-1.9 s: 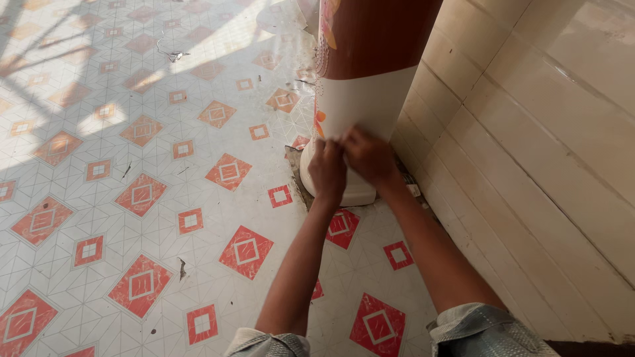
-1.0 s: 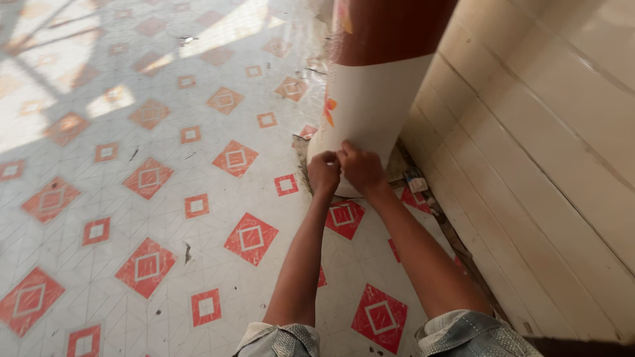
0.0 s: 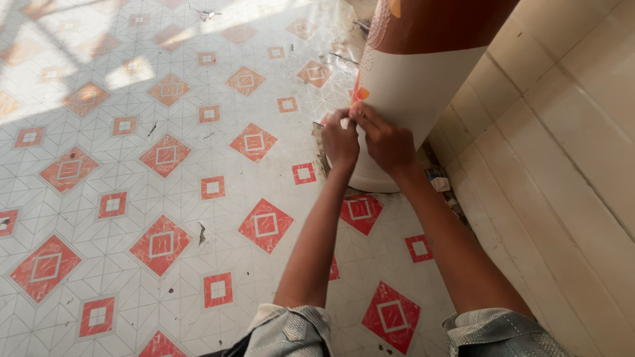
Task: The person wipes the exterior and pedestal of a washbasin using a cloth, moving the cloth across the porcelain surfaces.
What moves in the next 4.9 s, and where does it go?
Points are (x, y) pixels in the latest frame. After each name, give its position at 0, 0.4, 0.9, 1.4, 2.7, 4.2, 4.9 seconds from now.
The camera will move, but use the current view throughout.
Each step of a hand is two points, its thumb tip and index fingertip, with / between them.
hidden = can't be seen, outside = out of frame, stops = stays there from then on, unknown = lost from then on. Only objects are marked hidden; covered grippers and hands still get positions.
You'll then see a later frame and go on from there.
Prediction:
small pink cloth: (354, 109) (373, 48) (366, 61) (360, 73) (347, 171) (386, 185) (450, 60)
left hand: (353, 114)/(350, 111) (371, 58)/(368, 51) (349, 137)/(346, 138) (358, 81)/(355, 79) (346, 171)/(348, 166) (380, 178)/(377, 181) (431, 45)/(424, 47)
right hand: (371, 126)/(355, 111) (386, 59)/(373, 45) (359, 147)/(348, 134) (376, 92)/(361, 72) (354, 177)/(350, 165) (394, 178)/(396, 178) (453, 50)/(458, 58)

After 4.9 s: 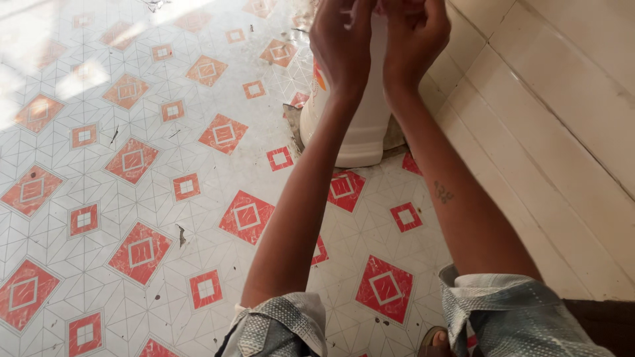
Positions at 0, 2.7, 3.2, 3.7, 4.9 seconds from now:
small pink cloth: (389, 6) outside (396, 27) outside (335, 57)
left hand: outside outside (392, 32)/(389, 32) outside (325, 63)/(320, 63)

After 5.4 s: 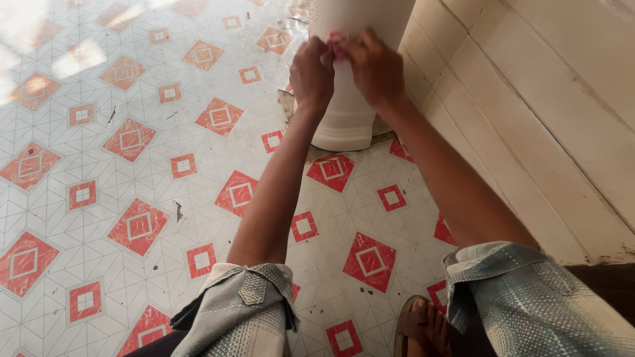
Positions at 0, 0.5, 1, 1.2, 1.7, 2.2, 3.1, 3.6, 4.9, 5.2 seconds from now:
small pink cloth: (336, 46) (343, 42) (351, 38) (339, 60) (348, 45) hidden hidden (337, 26) (351, 123) (340, 157)
left hand: (330, 46)/(323, 50) outside/(344, 12) (345, 43)/(342, 42) (333, 69)/(329, 72) (343, 51)/(337, 52) outside/(354, 3) outside (329, 28)/(329, 29) (352, 128)/(348, 122) (339, 157)/(338, 158)
right hand: (347, 51)/(339, 42) outside/(395, 13) (367, 44)/(356, 32) (353, 70)/(341, 61) (360, 51)/(352, 41) outside unknown

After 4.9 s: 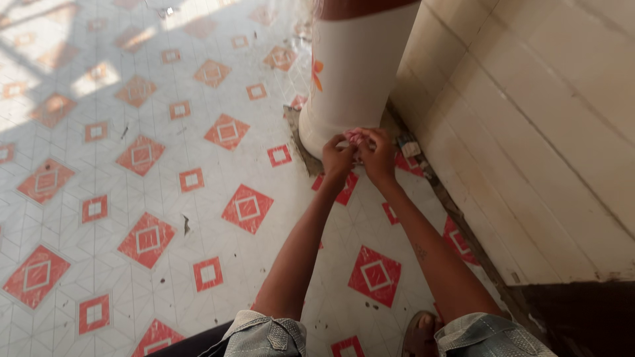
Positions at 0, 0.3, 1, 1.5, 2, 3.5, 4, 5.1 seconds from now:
small pink cloth: (355, 139) (345, 172) (363, 166) (404, 129) (386, 110) (372, 140) (369, 146) (381, 125)
left hand: (356, 144)/(352, 137) (344, 172)/(343, 173) (350, 166)/(346, 164) (348, 148)/(309, 131) (348, 150)/(308, 131) (343, 151)/(309, 137) (344, 151)/(308, 136) (343, 152)/(312, 140)
right hand: (360, 138)/(359, 129) (350, 176)/(346, 160) (363, 164)/(366, 154) (401, 127)/(403, 126) (386, 113)/(391, 107) (371, 141)/(374, 134) (367, 147)/(370, 139) (381, 125)/(387, 123)

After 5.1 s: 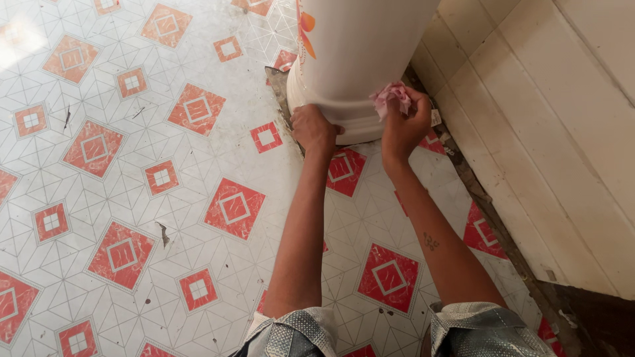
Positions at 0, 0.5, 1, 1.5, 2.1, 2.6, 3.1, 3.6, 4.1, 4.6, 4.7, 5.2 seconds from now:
small pink cloth: (391, 99) (386, 108) (358, 132) (351, 137) (332, 128) (323, 125) (312, 121) (385, 148) (365, 164) (343, 167) (343, 167) (358, 172)
left hand: (341, 132)/(301, 118) (339, 132)/(300, 118) (341, 132)/(299, 115) (321, 144)/(300, 124) (330, 144)/(326, 133) (322, 139)/(321, 136) (312, 149)/(312, 145) (337, 160)/(334, 155) (360, 171)/(352, 155) (339, 169)/(336, 162) (341, 170)/(339, 167) (347, 164)/(351, 166)
right hand: (392, 99)/(399, 96) (387, 107)/(393, 106) (363, 127)/(365, 127) (355, 136)/(357, 128) (336, 129)/(333, 123) (324, 136)/(320, 124) (318, 139)/(312, 127) (390, 154)/(382, 150) (369, 165)/(363, 161) (344, 185)/(344, 156) (348, 182)/(347, 158) (365, 170)/(357, 169)

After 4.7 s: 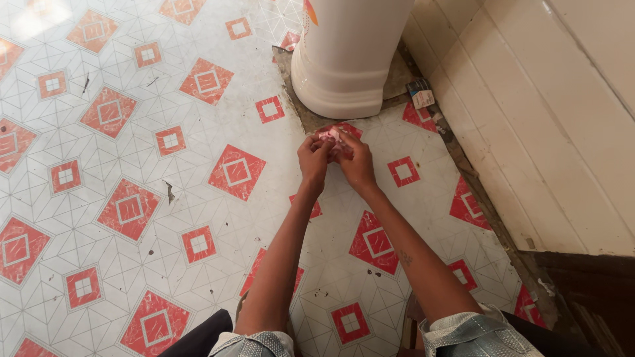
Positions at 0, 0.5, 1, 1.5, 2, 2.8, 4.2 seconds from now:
small pink cloth: (332, 137) (346, 140) (346, 144) (348, 150) (357, 135) (373, 101) (352, 75)
left hand: (331, 141)/(329, 138) (335, 133)/(339, 135) (334, 131)/(337, 137) (342, 134)/(334, 129) (344, 133)/(343, 128) (333, 102)/(300, 78) (329, 101)/(291, 77)
right hand: (336, 151)/(336, 128) (352, 139)/(345, 138) (355, 143)/(348, 140) (355, 148)/(347, 141) (358, 137)/(358, 128) (366, 96)/(372, 94) (355, 73)/(360, 72)

